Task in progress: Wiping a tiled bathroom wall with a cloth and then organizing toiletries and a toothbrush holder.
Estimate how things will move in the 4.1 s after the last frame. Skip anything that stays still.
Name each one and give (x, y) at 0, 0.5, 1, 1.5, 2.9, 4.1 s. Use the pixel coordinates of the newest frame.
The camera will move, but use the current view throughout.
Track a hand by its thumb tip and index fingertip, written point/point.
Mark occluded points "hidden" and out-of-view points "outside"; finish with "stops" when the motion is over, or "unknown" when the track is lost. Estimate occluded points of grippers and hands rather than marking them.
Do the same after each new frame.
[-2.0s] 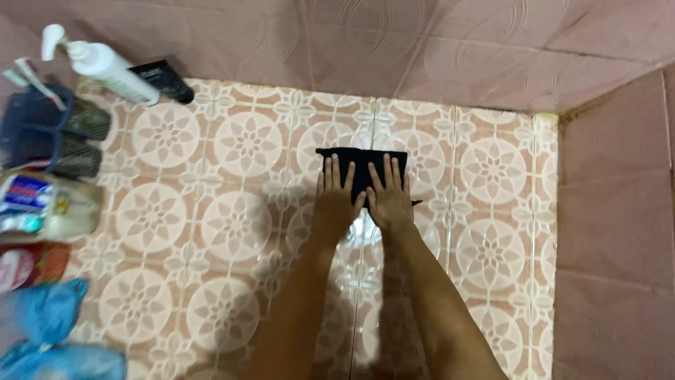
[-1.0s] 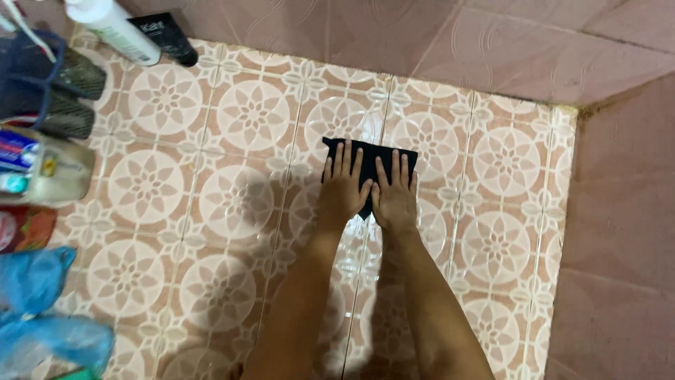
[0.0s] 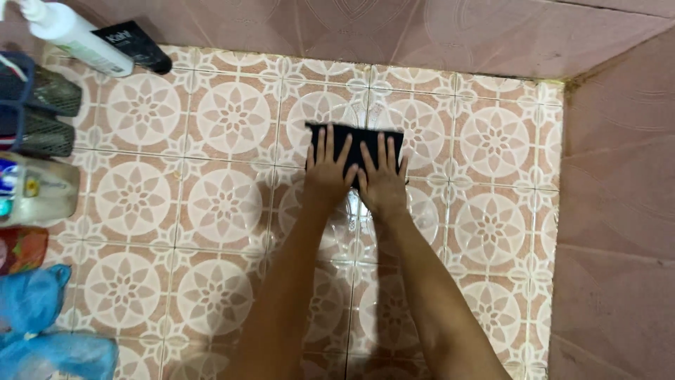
black cloth: (355, 154) (390, 219) (396, 212) (419, 108) (434, 199) (447, 161)
left hand: (358, 166)/(352, 135) (394, 232)/(387, 200) (395, 221)/(392, 189) (424, 114)/(417, 81) (434, 209)/(433, 177) (448, 175)/(444, 142)
right hand: (357, 171)/(360, 143) (396, 237)/(398, 208) (401, 218)/(407, 191) (425, 110)/(429, 85) (438, 208)/(445, 182) (452, 171)/(458, 146)

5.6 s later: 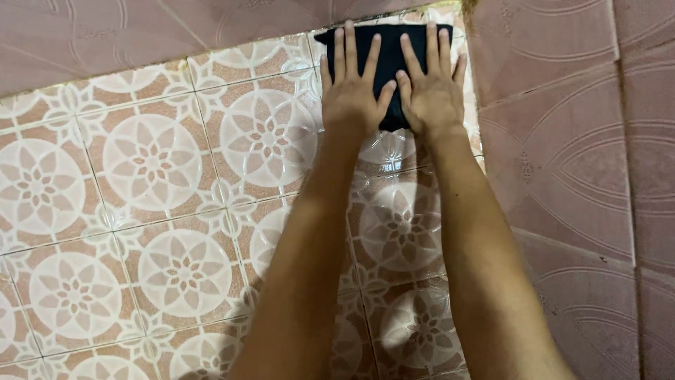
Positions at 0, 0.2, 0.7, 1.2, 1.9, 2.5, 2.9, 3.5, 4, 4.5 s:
black cloth: (388, 72) (384, 80) (328, 205) (303, 272) (287, 214) (249, 99) (247, 143) (248, 271) (207, 203) (162, 116)
left hand: (393, 79)/(376, 33) (388, 92)/(372, 46) (333, 225)/(315, 184) (302, 296)/(284, 258) (290, 218)/(254, 184) (253, 99)/(214, 63) (252, 153)/(217, 116) (255, 284)/(218, 254) (213, 209)/(171, 177) (165, 120)/(121, 87)
right hand: (399, 69)/(404, 34) (393, 83)/(400, 46) (335, 220)/(341, 180) (318, 282)/(318, 246) (294, 217)/(292, 182) (256, 99)/(253, 62) (256, 156)/(253, 120) (257, 285)/(254, 248) (212, 214)/(207, 179) (167, 117)/(163, 81)

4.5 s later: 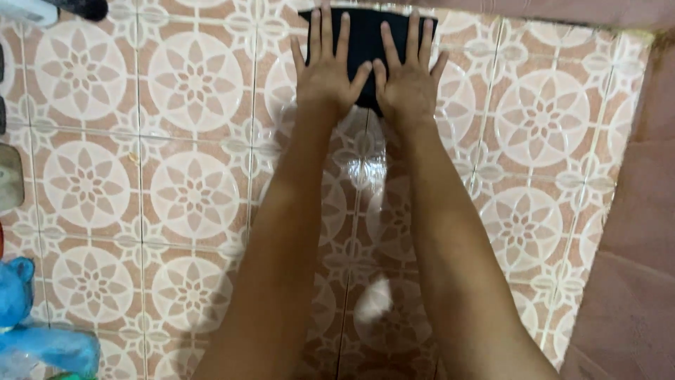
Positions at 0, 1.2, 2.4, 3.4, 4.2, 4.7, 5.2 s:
black cloth: (368, 55) (376, 187) hidden hidden hidden hidden hidden
left hand: (371, 60)/(345, 12) (341, 169)/(343, 145) unknown
right hand: (375, 58)/(385, 20) (409, 180)/(406, 152) unknown

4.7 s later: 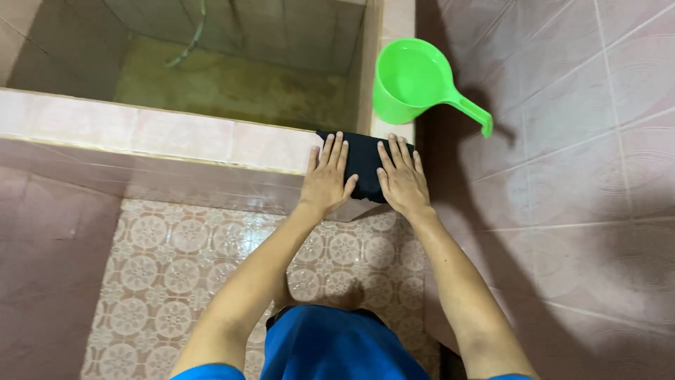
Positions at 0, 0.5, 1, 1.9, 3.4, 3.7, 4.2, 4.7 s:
green plastic water dipper: (411, 80) (411, 80) (413, 87) (411, 21) hidden hidden hidden hidden
left hand: (357, 177)/(346, 144) (379, 160)/(351, 111) (404, 124)/(381, 50) (418, 33)/outside outside outside outside outside
right hand: (379, 170)/(379, 144) (415, 152)/(432, 117) (425, 115)/(459, 80) (429, 37)/(453, 2) (162, 337)/(123, 322) outside outside outside

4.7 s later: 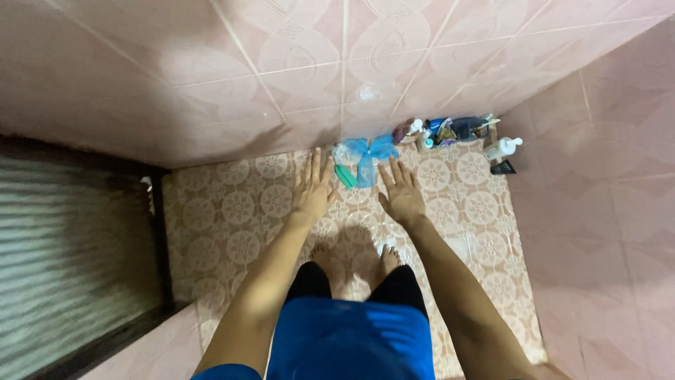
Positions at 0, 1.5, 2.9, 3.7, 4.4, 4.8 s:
green scrub brush: (346, 176) (350, 174) (467, 211) outside outside outside
left hand: (337, 191)/(330, 158) (344, 173)/(343, 159) (457, 201)/(475, 179) outside outside outside
right hand: (379, 196)/(379, 165) (355, 179)/(358, 167) (480, 221)/(505, 204) outside outside outside

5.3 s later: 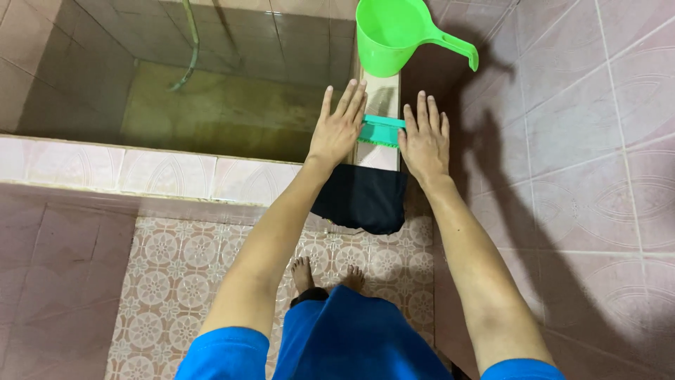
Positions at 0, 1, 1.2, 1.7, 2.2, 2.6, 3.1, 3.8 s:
green scrub brush: (381, 131) (384, 126) (384, 125) (380, 118) (385, 115) (385, 115) (385, 115) hidden
left hand: (363, 124)/(366, 94) (360, 145)/(367, 112) (366, 152)/(372, 116) (371, 143)/(371, 109) (356, 137)/(345, 102) (239, 192)/(215, 171) (120, 361)/(83, 363) outside
right hand: (399, 131)/(406, 107) (393, 152)/(397, 123) (393, 152)/(392, 138) (384, 141)/(391, 123) (397, 129)/(408, 97) (270, 193)/(252, 170) (147, 303)/(121, 286) outside

